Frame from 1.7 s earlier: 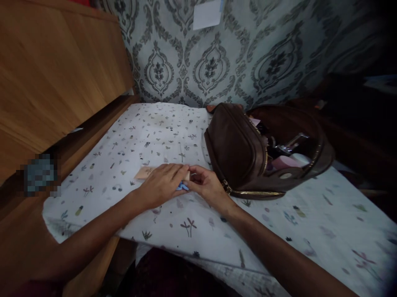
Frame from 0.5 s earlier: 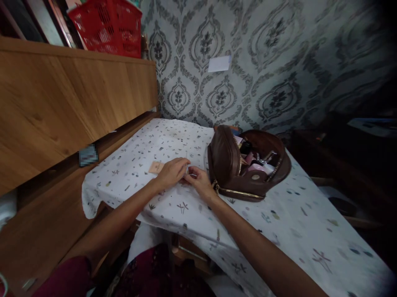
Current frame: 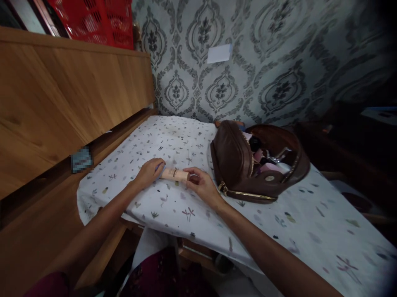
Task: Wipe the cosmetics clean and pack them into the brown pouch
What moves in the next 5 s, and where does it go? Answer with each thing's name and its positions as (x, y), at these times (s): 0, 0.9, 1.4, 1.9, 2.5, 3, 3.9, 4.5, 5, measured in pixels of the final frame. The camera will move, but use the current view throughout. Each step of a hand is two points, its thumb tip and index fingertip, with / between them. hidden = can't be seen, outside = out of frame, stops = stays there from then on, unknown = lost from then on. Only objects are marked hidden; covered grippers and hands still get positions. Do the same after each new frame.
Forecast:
beige cosmetic tube: (174, 175) (164, 169) (172, 173) (178, 170) (175, 172) (177, 174) (184, 178) (179, 177) (178, 176)
blue cloth: (159, 167) (192, 170) (154, 172) (168, 168) (156, 175) (156, 176) (186, 169) (183, 177) (186, 193)
left hand: (163, 163)/(165, 168) (190, 163)/(188, 168) (160, 177)/(161, 169) (170, 165)/(175, 163) (164, 181)/(164, 170) (164, 181)/(164, 170) (188, 164)/(191, 156) (178, 186)/(178, 173) (177, 184)/(179, 172)
right hand: (182, 182)/(182, 173) (183, 179)/(186, 174) (183, 177)/(183, 169) (187, 172)/(188, 166) (187, 176)/(187, 167) (186, 174)/(189, 169) (171, 184)/(181, 174) (179, 177)/(188, 176) (176, 189)/(185, 182)

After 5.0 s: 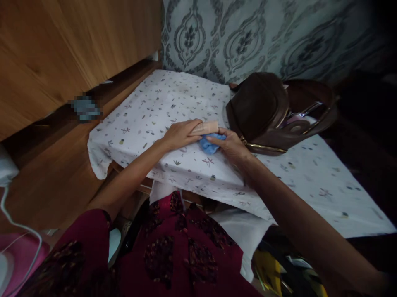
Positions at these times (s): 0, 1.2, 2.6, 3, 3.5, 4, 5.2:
beige cosmetic tube: (202, 129) (194, 131) (202, 123) (211, 100) (207, 111) (205, 109) (221, 124)
blue cloth: (212, 144) (216, 143) (222, 139) (228, 131) (215, 127) (218, 131) (206, 114)
left hand: (200, 137)/(201, 126) (194, 131)/(198, 126) (206, 130)/(203, 121) (217, 106)/(211, 103) (217, 103)/(210, 98) (208, 89)/(199, 87) (227, 134)/(237, 136)
right hand: (204, 138)/(208, 135) (210, 120)/(211, 132) (223, 117)/(218, 125) (245, 105)/(229, 116) (201, 126)/(206, 113) (202, 127)/(207, 119) (215, 116)/(208, 115)

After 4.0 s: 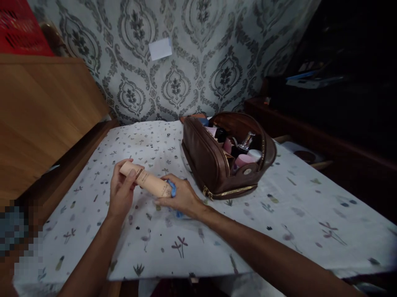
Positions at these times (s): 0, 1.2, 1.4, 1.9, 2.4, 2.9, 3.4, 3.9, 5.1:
beige cosmetic tube: (146, 181) (175, 184) (173, 184) (174, 192) (167, 203) (156, 180) (153, 182) (148, 189) (164, 183)
blue cloth: (174, 195) (159, 172) (157, 176) (150, 188) (146, 198) (139, 190) (140, 200) (127, 187) (123, 169)
left hand: (134, 169)/(131, 162) (180, 203)/(191, 202) (178, 202)/(189, 202) (169, 197)/(157, 167) (148, 172)/(151, 176) (132, 165)/(141, 170) (145, 169)/(152, 171) (126, 161)/(132, 169) (117, 146)/(119, 151)
right hand: (152, 202)/(159, 183) (168, 172)/(162, 171) unknown

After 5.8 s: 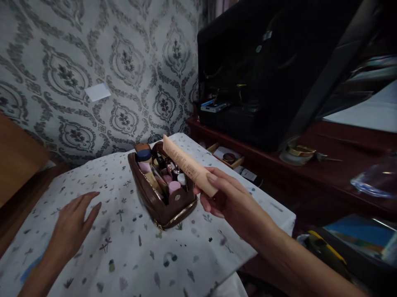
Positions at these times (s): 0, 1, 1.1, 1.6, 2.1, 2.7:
beige cosmetic tube: (189, 166) (164, 167) (163, 171) (167, 174) (160, 182) (158, 175)
left hand: (99, 203)/(100, 196) (150, 157)/(157, 159) (150, 158)/(156, 160) (160, 179)/(170, 173) (149, 173)/(168, 179) (158, 175)/(151, 178)
right hand: (202, 173)/(195, 177) (166, 163)/(165, 163) (162, 166)/(163, 161) (171, 188)/(169, 172) (177, 182)/(170, 185) (166, 190)/(171, 189)

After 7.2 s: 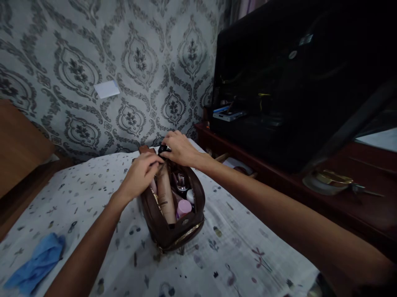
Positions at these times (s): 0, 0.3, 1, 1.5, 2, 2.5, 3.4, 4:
beige cosmetic tube: (165, 193) (165, 198) (164, 198) (163, 198) (163, 198) (164, 198) (166, 195) (174, 182)
small bottle with black cap: (164, 150) (164, 155) (164, 159) (165, 167) (166, 172) (169, 161) (170, 158) (171, 156)
left hand: (156, 162)/(163, 164) (158, 182)/(167, 189) (156, 179)/(161, 186) (156, 179)/(163, 185) (156, 179)/(164, 184) (158, 181)/(164, 182) (156, 196)/(169, 183) (161, 183)/(162, 177)
right hand: (162, 153)/(163, 148) (163, 156)/(166, 153) (167, 165)/(167, 158) (171, 174)/(163, 165) (169, 176)/(164, 173) (170, 164)/(169, 159) (169, 162)/(171, 156) (170, 161)/(171, 153)

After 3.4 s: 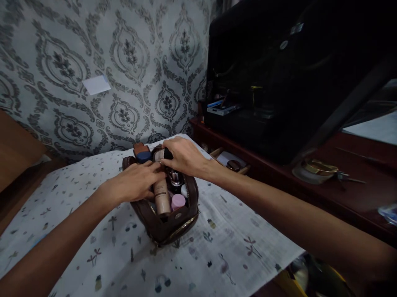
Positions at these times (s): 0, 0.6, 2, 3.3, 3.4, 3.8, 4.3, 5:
beige cosmetic tube: (161, 191) (169, 178) hidden (170, 185) stops
small bottle with black cap: (163, 154) (164, 153) (160, 163) (163, 166) (163, 166) hidden hidden hidden
left hand: (151, 193)/(163, 180) (155, 180)/(156, 174) unknown
right hand: (162, 159)/(164, 153) (163, 157)/(164, 150) (158, 169)/(166, 166) (164, 170)/(166, 173) (165, 169)/(167, 172) (167, 168)/(168, 171) (167, 167)/(168, 171) (167, 161)/(162, 162)

